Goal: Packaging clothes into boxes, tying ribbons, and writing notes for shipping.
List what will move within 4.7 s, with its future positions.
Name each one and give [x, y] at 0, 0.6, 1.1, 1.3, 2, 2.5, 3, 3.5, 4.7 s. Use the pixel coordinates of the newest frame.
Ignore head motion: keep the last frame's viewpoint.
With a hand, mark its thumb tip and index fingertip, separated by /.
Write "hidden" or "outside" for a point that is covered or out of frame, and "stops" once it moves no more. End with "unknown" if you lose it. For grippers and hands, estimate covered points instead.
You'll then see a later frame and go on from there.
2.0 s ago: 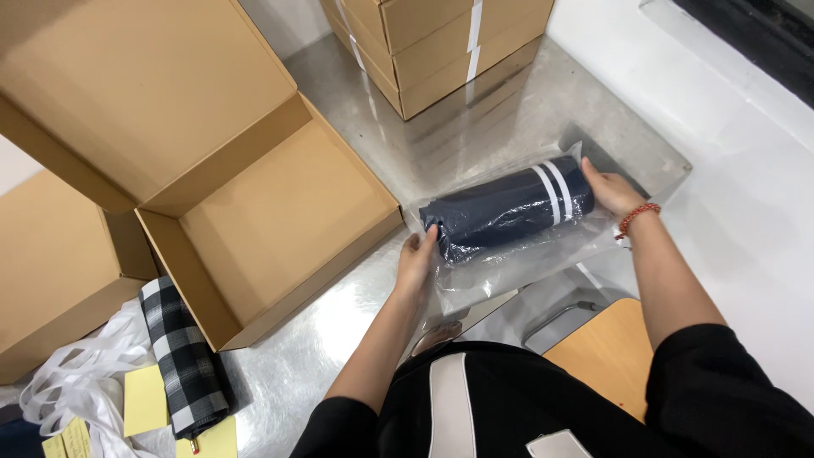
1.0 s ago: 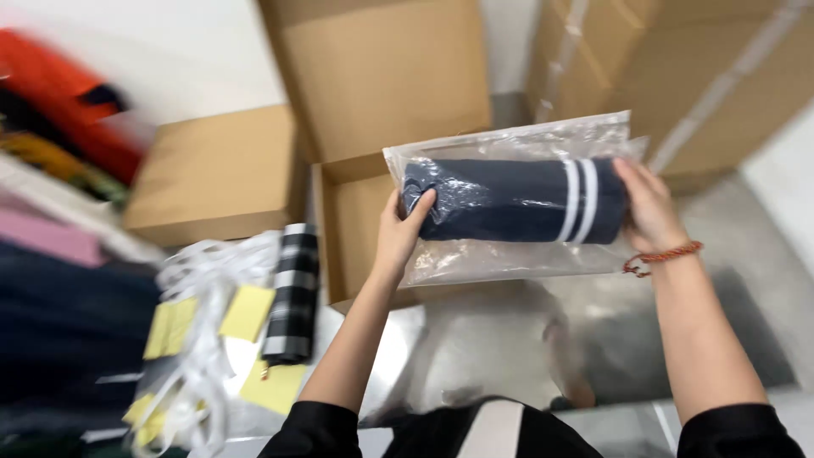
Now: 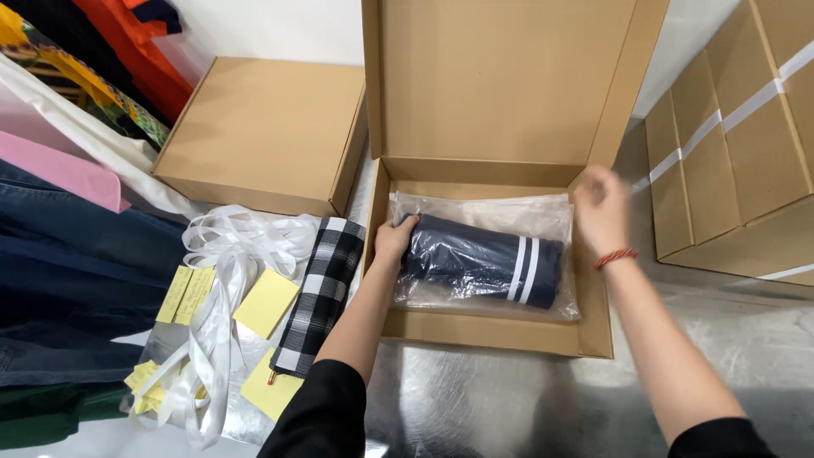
brown cardboard mailer box: [490, 184] [490, 185] [500, 239] [502, 268] [499, 309] [491, 295] [489, 295] [520, 301] [701, 457]
left hand: [422, 218]/[409, 224] [408, 205]/[394, 201] [331, 222]/[338, 208] [321, 240]/[333, 228] [317, 303]/[337, 291] [362, 301]/[358, 282] [364, 275]/[364, 262] [391, 294]/[378, 258] [433, 347]/[428, 267]
right hand: [581, 189]/[590, 171] [614, 125]/[623, 103] [633, 194]/[626, 203] [661, 221]/[664, 231] [655, 393]/[639, 358] [605, 418]/[609, 329] [617, 292]/[607, 275] [625, 296]/[615, 287] outside/[796, 380]

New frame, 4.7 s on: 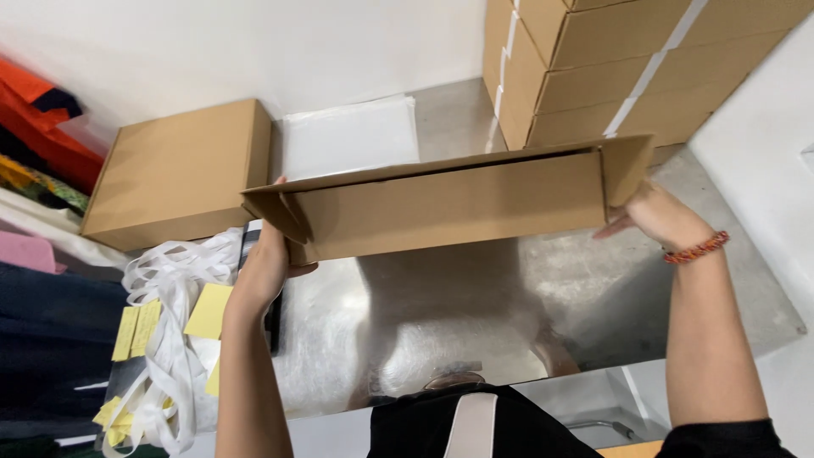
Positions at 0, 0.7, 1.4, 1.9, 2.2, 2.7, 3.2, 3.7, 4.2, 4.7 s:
brown cardboard mailer box: [448, 204] [440, 190] [450, 183] [461, 179] [465, 176] [463, 182] [481, 245] [437, 230] [439, 211] [439, 211]
left hand: [279, 206]/[282, 176] [215, 206]/[263, 161] [240, 197]/[277, 166] [245, 198]/[272, 167] [248, 195]/[278, 166] [307, 211]/[285, 185] [303, 264]/[318, 234] [350, 279]/[324, 256] [348, 278]/[320, 257] [342, 283]/[318, 271]
right hand: [602, 190]/[579, 189] [640, 130]/[577, 105] [654, 128]/[582, 104] [637, 126]/[592, 106] [652, 127]/[595, 114] [583, 163]/[582, 138] [601, 265]/[609, 204] [502, 304]/[525, 235] [433, 320]/[401, 270] [410, 326]/[383, 278]

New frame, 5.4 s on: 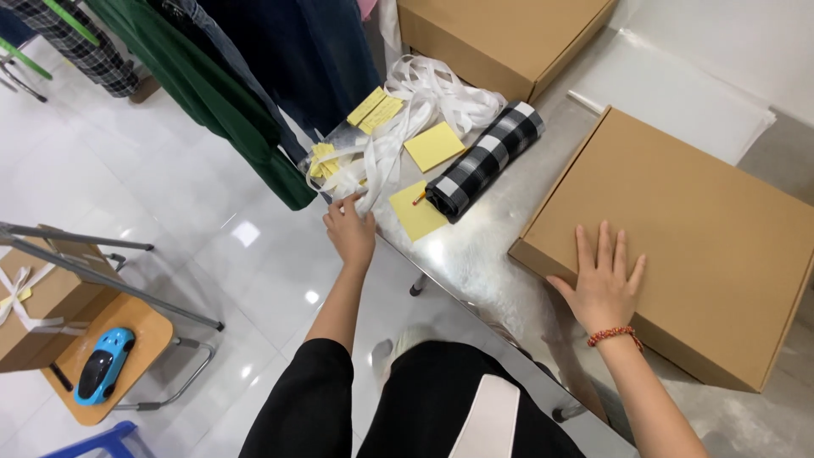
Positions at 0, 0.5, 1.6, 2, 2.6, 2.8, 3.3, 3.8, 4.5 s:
long white ribbon: [366, 178] [345, 154] [284, 162] [177, 179] [86, 109] [45, 118] [41, 123] [78, 140] [236, 148]
left hand: [368, 216]/[357, 200] [348, 178]/[346, 177] [224, 142]/[230, 139] [125, 136]/[143, 147] [75, 148]/[84, 152] outside outside outside [245, 185]/[226, 140]
right hand: [551, 281]/[580, 230] [493, 235]/[509, 212] [358, 169]/[359, 166] [418, 134]/[453, 102] [314, 212]/[321, 186] [347, 181]/[358, 168] [409, 132]/[431, 118] [354, 212]/[353, 196] [216, 77]/[220, 110]

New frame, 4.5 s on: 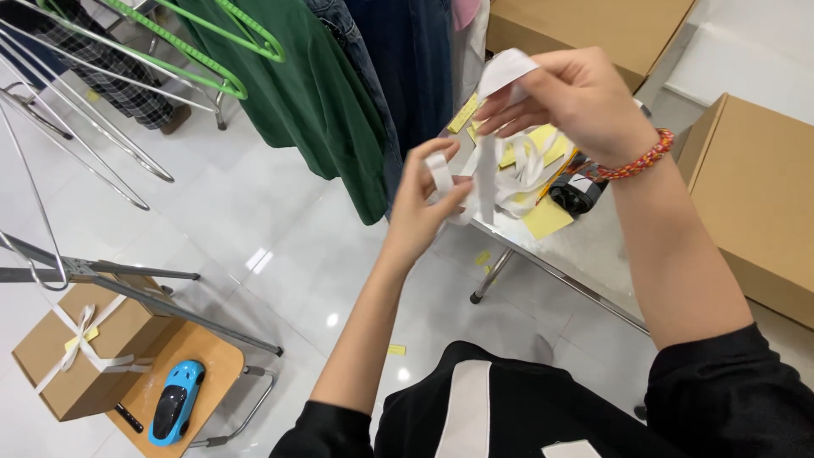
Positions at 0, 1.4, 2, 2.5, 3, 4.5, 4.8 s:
long white ribbon: [483, 146] [394, 209] [400, 223] [445, 160] [422, 174] [385, 311] [389, 317]
left hand: [470, 186]/[447, 142] [387, 187]/[403, 197] [361, 204]/[362, 236] [367, 207]/[382, 230] [317, 236]/[330, 232] [322, 286]/[349, 302] [333, 270]/[362, 284]
right hand: [510, 70]/[508, 105] [416, 212]/[403, 214] [474, 172]/[459, 175] [564, 23]/[552, 19] [547, 1]/[546, 1] [478, 223]/[487, 207] [448, 262]/[444, 252]

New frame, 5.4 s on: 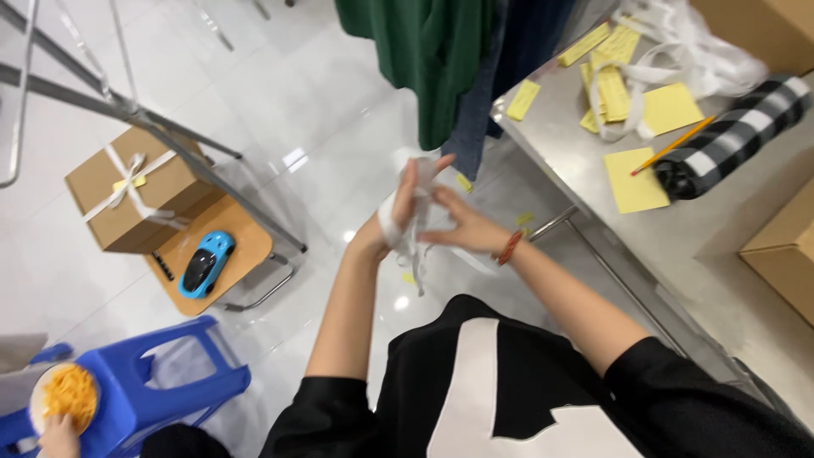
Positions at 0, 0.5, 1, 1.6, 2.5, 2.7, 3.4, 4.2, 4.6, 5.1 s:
long white ribbon: [417, 216] [432, 195] [471, 183] [497, 185] [484, 190] [492, 170] [537, 109] [544, 188] [555, 198] [645, 212]
left hand: [412, 163]/[454, 160] [386, 131]/[423, 127] [496, 131]/[511, 93] [531, 152]/[533, 98] [537, 179]/[552, 113] [538, 167]/[557, 98] [387, 100]/[387, 122] [523, 175]/[514, 194] [582, 183]/[574, 200] [586, 209]/[570, 216]
right hand: [421, 239]/[424, 191] [473, 183]/[471, 174] [506, 176]/[483, 142] [559, 136]/[513, 116] [522, 140]/[498, 193] [523, 142]/[522, 174] [729, 102]/[745, 124] [589, 174]/[628, 196] [604, 147]/[560, 167] [726, 212]/[728, 239]

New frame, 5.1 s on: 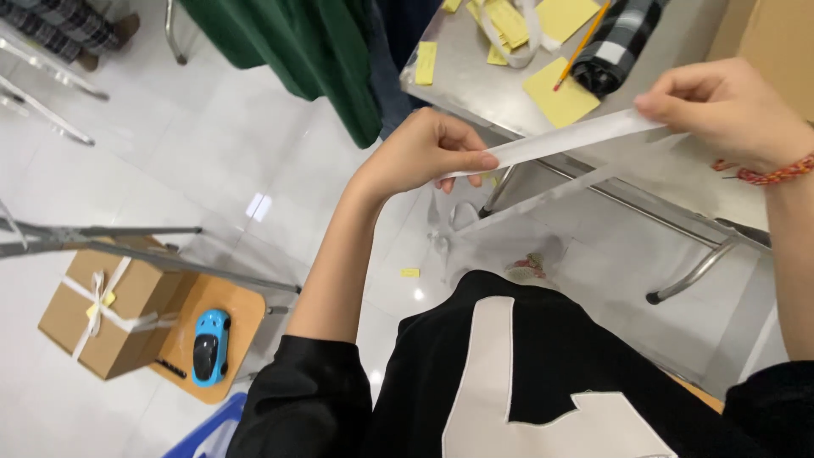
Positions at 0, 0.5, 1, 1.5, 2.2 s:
brown cardboard mailer box: [776, 38] [776, 38] [776, 38] [776, 38] outside
long white ribbon: [560, 140] [798, 162] outside outside outside
left hand: [499, 164]/[489, 176] [674, 136]/[646, 146] [764, 77]/[724, 91] outside/[773, 5] [694, 30]/[691, 46]
right hand: [635, 106]/[647, 130] outside outside outside outside

